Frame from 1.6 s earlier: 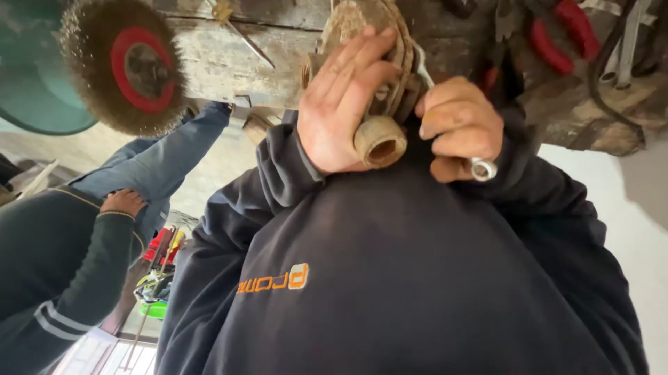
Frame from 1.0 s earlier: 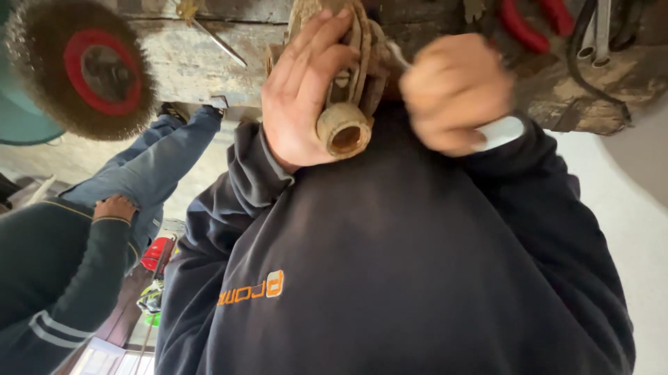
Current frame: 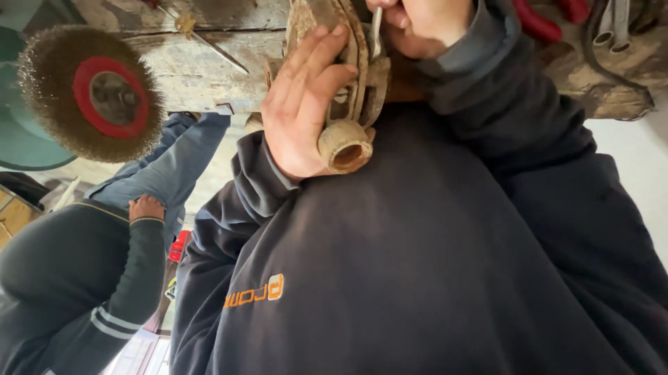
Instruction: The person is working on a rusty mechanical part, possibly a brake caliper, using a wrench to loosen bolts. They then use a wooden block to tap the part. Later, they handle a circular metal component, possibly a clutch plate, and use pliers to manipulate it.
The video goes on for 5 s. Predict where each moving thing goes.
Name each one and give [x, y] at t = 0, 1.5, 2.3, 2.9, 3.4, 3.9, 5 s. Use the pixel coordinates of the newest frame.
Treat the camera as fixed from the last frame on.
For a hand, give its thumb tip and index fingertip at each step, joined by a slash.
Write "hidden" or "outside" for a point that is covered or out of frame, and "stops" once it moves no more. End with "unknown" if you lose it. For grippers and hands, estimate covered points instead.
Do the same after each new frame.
rusty pump housing with brown rotor: [344, 78] [355, 93] [364, 86] [364, 93] [358, 98] [370, 93] [364, 98]
silver combination wrench: hidden [430, 36] [458, 123] [481, 191] [555, 121] [420, 10] [389, 28]
left hand: [373, 121]/[345, 70] [378, 135]/[360, 81] [392, 137]/[376, 84] [378, 129]/[344, 61] [378, 135]/[339, 78] [388, 145]/[355, 83] [397, 184]/[377, 167]

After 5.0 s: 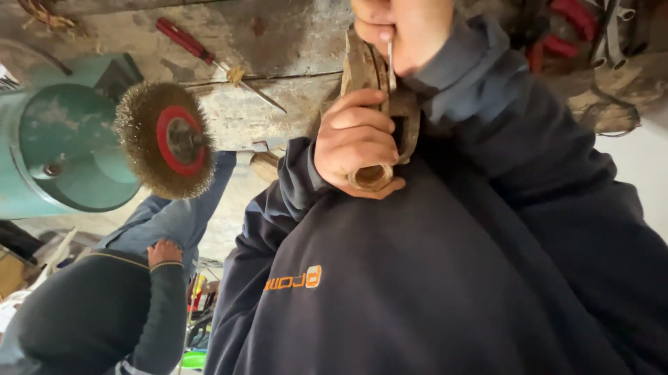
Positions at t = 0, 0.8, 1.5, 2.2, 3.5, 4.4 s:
rusty pump housing with brown rotor: [378, 99] [389, 110] [395, 111] [419, 128] [406, 116] [398, 114]
silver combination wrench: [390, 52] [477, 139] [435, 251] [464, 131] [441, 119] hidden
left hand: [406, 177]/[393, 154] [411, 200]/[412, 184] [410, 196]/[403, 184] [428, 178]/[437, 103] [420, 154]/[399, 81] [414, 147]/[390, 82]
right hand: outside [509, 145]/[494, 139] [420, 274]/[414, 233] [620, 169]/[537, 185] [524, 98]/[469, 87] [454, 102]/[433, 101]

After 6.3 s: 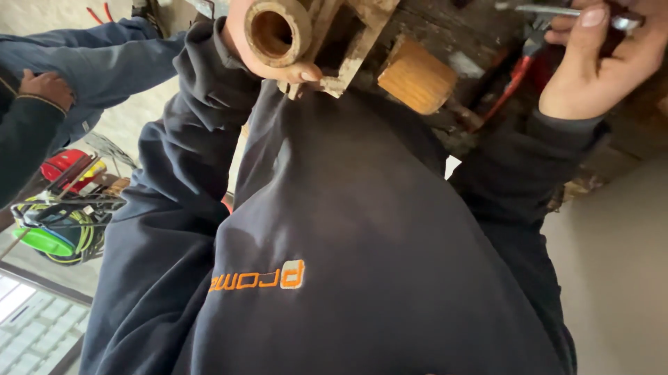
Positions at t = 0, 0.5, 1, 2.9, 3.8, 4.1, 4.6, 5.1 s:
silver combination wrench: [569, 12] [618, 2] hidden hidden outside stops
right hand: [595, 9]/outside outside outside [535, 86]/[551, 27] [558, 83]/outside [555, 47]/outside [550, 49]/outside [525, 89]/outside

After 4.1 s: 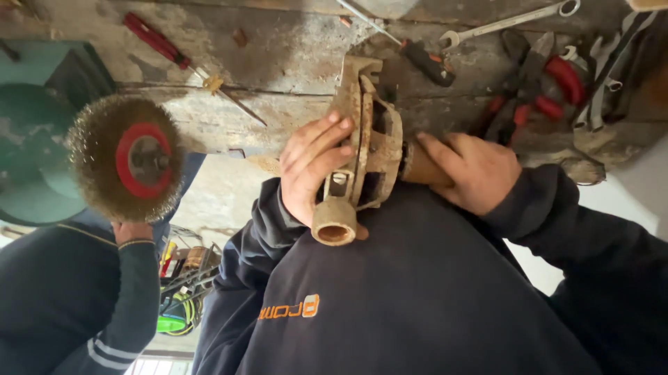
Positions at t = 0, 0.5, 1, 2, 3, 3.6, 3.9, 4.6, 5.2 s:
rusty pump housing with brown rotor: [360, 146] [369, 154] [358, 188] [318, 189] [331, 188] [321, 212] [303, 197] [279, 145] [261, 158]
left hand: [369, 230]/[345, 147] [340, 231]/[347, 174] [333, 271]/[328, 202] [271, 175]/[285, 142] [289, 181]/[301, 156] [267, 204]/[293, 169] [231, 189]/[271, 151] [197, 156]/[228, 147] [185, 167]/[213, 161]
right hand: [437, 191]/[421, 136] [429, 198]/[419, 150] [421, 226]/[413, 177] [394, 213]/[399, 170] [400, 234]/[420, 186] [392, 262]/[412, 205] [379, 235]/[398, 187] [360, 180]/[359, 148] [349, 174]/[337, 148]

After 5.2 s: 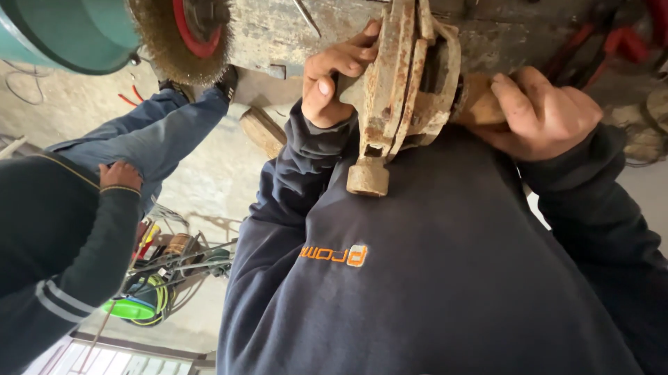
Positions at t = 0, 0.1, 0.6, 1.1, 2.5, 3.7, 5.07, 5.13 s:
rusty pump housing with brown rotor: [402, 83] [400, 84] [402, 85] [415, 87] [419, 53] [447, 47] [431, 56] [432, 55]
left hand: [324, 85]/[354, 81] [323, 85]/[352, 83] [323, 87]/[349, 90] [339, 83]/[364, 91] [367, 31]/[377, 2] [409, 25]/[412, 9] [390, 14]/[393, 11] [389, 14]/[391, 15]
right hand: [476, 114]/[497, 73] [475, 114]/[495, 74] [479, 108]/[493, 70] [485, 109]/[507, 80] [491, 85]/[532, 34] [509, 75]/[549, 27] [505, 81]/[540, 44] [506, 83]/[541, 47]

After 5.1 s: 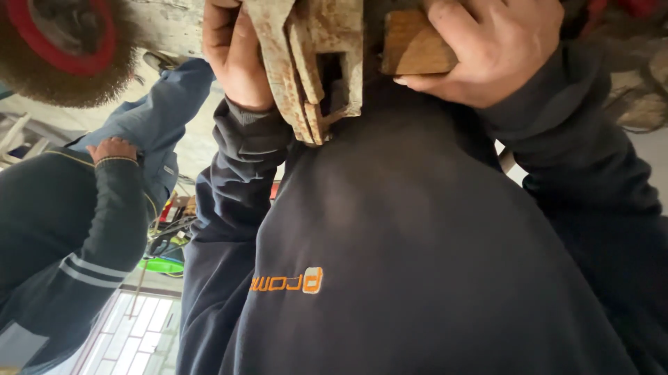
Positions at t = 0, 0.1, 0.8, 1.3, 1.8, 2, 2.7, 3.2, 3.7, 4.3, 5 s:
rusty pump housing with brown rotor: [311, 57] [311, 57] [351, 61] [418, 36] [404, 55] [411, 45] outside [503, 20] [492, 25] [468, 29] [370, 79]
left hand: [249, 8]/[253, 1] [247, 10]/[251, 9] [283, 17]/[287, 15] unknown
right hand: [417, 69]/[445, 18] [418, 71]/[448, 23] [436, 78]/[458, 18] [465, 58]/outside [458, 54]/outside [464, 52]/outside outside outside outside [618, 24]/outside [338, 1]/[342, 28]

